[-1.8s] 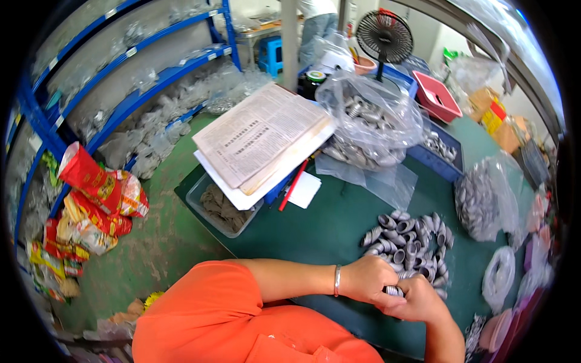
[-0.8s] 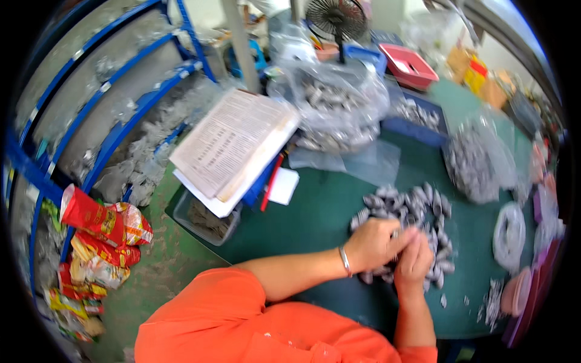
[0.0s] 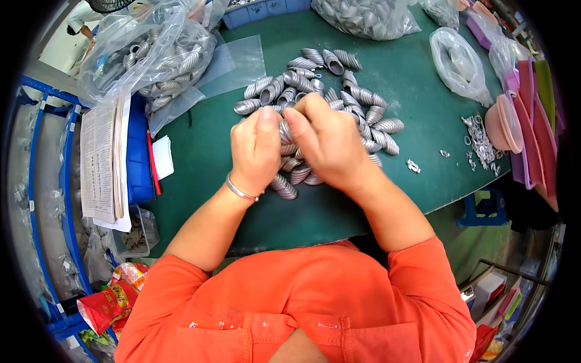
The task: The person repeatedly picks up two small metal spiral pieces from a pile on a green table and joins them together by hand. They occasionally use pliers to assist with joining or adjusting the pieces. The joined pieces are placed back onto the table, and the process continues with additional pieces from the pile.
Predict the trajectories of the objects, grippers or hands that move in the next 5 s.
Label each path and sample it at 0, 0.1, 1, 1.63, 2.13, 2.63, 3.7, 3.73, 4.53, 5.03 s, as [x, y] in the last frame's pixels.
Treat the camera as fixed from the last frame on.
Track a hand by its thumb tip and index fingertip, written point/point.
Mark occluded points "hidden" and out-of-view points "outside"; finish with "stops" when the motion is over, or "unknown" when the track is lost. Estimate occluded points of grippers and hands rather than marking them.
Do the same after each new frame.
silver spiral metal piece: [286, 132] [291, 116] [283, 57] hidden hidden hidden hidden hidden hidden hidden
silver spiral metal piece: hidden [356, 188] [356, 188] [356, 188] [356, 188] hidden [381, 244] [381, 245] hidden hidden
left hand: [270, 110]/[278, 127] [278, 103]/[273, 114] [279, 50]/[280, 35] [305, 103]/[301, 84] [282, 127]/[275, 101] [305, 166]/[314, 130] [251, 156]/[245, 143] [248, 156]/[244, 144] [290, 195]/[285, 144] [284, 163]/[268, 129]
right hand: [288, 115]/[295, 118] [337, 77]/[335, 81] [384, 69]/[384, 66] [345, 106]/[346, 87] [365, 122]/[364, 99] [362, 216]/[372, 206] [371, 235]/[377, 225] [375, 241]/[382, 232] [302, 129]/[298, 118] [309, 97]/[304, 106]

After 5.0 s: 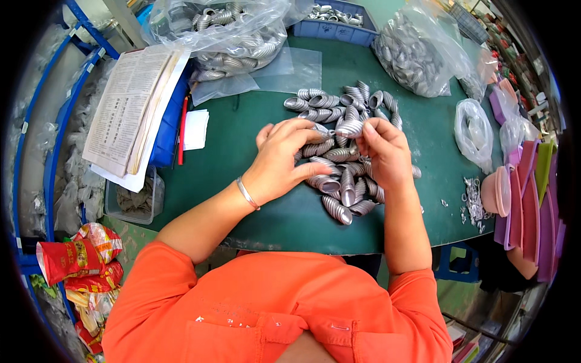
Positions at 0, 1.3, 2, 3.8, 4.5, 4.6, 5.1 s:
handful of silver spiral metal pieces: [345, 154] [345, 154] [345, 154] [345, 154] [345, 154] [345, 154] [353, 181]
left hand: [325, 173]/[318, 138] [313, 154]/[314, 133] [325, 167]/[326, 162] [338, 188]/[342, 182] [339, 217]/[349, 177] [338, 209]/[345, 178] [333, 227]/[353, 161]
right hand: [366, 124]/[357, 130] [353, 155]/[348, 145] [401, 36]/[402, 32] [379, 82]/[380, 67] [367, 165]/[363, 132] [376, 143]/[377, 120] [356, 225]/[351, 181]

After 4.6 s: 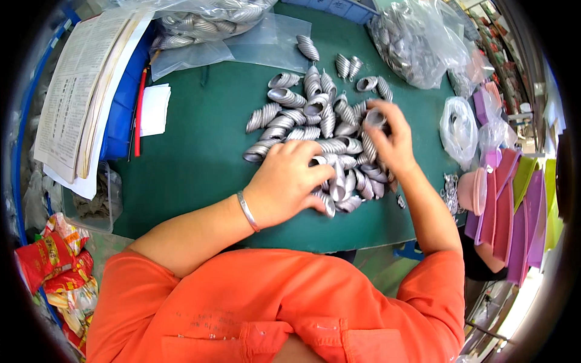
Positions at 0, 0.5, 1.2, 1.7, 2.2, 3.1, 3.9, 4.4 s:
handful of silver spiral metal pieces: [336, 154] [342, 176] [318, 103] [381, 82] [326, 108] stops
silver spiral metal piece: hidden hidden hidden hidden hidden [345, 169] [315, 182] hidden
left hand: [320, 205]/[330, 173] [313, 223]/[342, 155] [306, 91]/[311, 80] [388, 86]/[377, 70] [300, 111]/[311, 113] [372, 168]/[347, 173] [320, 165]/[306, 169] [308, 166]/[318, 153]
right hand: [364, 133]/[367, 108] [336, 219]/[337, 177] [326, 110]/[335, 90] [374, 119]/[396, 95] [346, 186]/[356, 168] [352, 180]/[361, 168] [378, 171]/[376, 173] [361, 204]/[366, 181]

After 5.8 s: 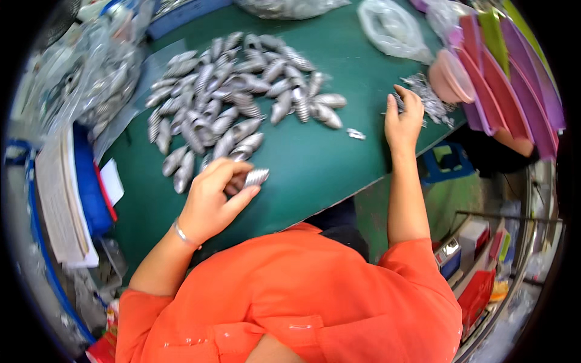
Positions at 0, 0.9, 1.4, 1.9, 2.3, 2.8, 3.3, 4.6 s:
silver spiral metal piece: [254, 178] [239, 176] [237, 165] [237, 180] [55, 65] hidden hidden hidden
left hand: [252, 190]/[251, 167] [247, 185]/[230, 154] [244, 182]/[231, 150] [253, 186]/[242, 166] [69, 65]/[55, 61] [239, 167]/[238, 141] [206, 175]/[195, 157] [185, 192]/[181, 184]
right hand: [389, 99]/[393, 90] [264, 178]/[255, 156] [260, 164]/[251, 152] [261, 172]/[263, 162] [274, 143]/[281, 140] [266, 157]/[260, 137] [269, 149]/[263, 136] [210, 117]/[211, 108]

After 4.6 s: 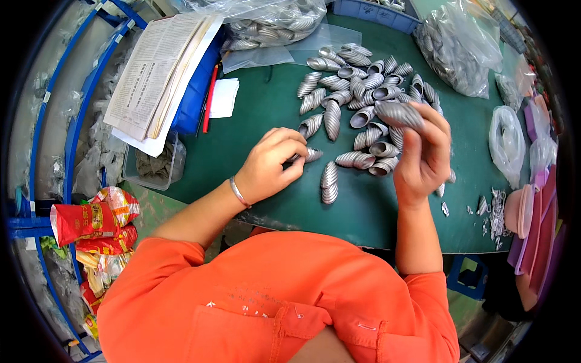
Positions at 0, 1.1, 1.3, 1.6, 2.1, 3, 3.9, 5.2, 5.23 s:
silver spiral metal piece: [399, 114] [341, 140] [344, 142] [341, 154] hidden hidden hidden hidden hidden
silver spiral metal piece: hidden hidden hidden hidden hidden [358, 125] [357, 167] [358, 141] [358, 142]
left hand: [300, 159]/[305, 151] [334, 151]/[332, 129] [339, 150]/[331, 145] [336, 149]/[325, 152] [326, 69]/[319, 56] [377, 130]/[349, 128] [380, 167]/[356, 163] [348, 146]/[347, 134] [349, 148]/[348, 134]
right hand: [387, 125]/[392, 119] [346, 153]/[351, 123] [343, 159]/[349, 133] [334, 168]/[343, 146] [379, 131]/[382, 124] [358, 146]/[365, 124] [343, 175]/[356, 178] [349, 156]/[353, 129] [349, 157]/[350, 129]

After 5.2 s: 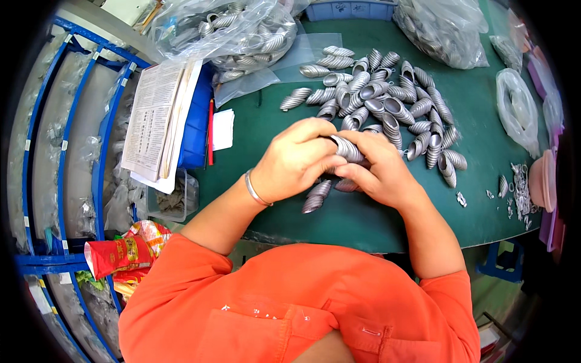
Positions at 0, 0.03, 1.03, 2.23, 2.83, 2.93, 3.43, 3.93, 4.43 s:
silver spiral metal piece: [346, 149] [345, 150] [365, 138] [390, 126] [421, 123] [424, 128] [431, 140] hidden hidden
silver spiral metal piece: hidden hidden hidden hidden hidden hidden hidden [371, 143] [388, 146]
left hand: [337, 156]/[331, 145] [337, 157]/[331, 145] [382, 140]/[361, 147] [381, 99]/[377, 121] [360, 115]/[351, 127] [363, 133]/[357, 133] [371, 171]/[369, 146] [367, 158]/[369, 132] [383, 158]/[386, 134]
right hand: [340, 165]/[340, 138] [339, 167]/[337, 138] [383, 124]/[368, 152] [402, 108]/[392, 128] [423, 98]/[410, 136] [425, 99]/[411, 139] [439, 110]/[413, 141] [517, 107]/[520, 104] [394, 156]/[386, 133]

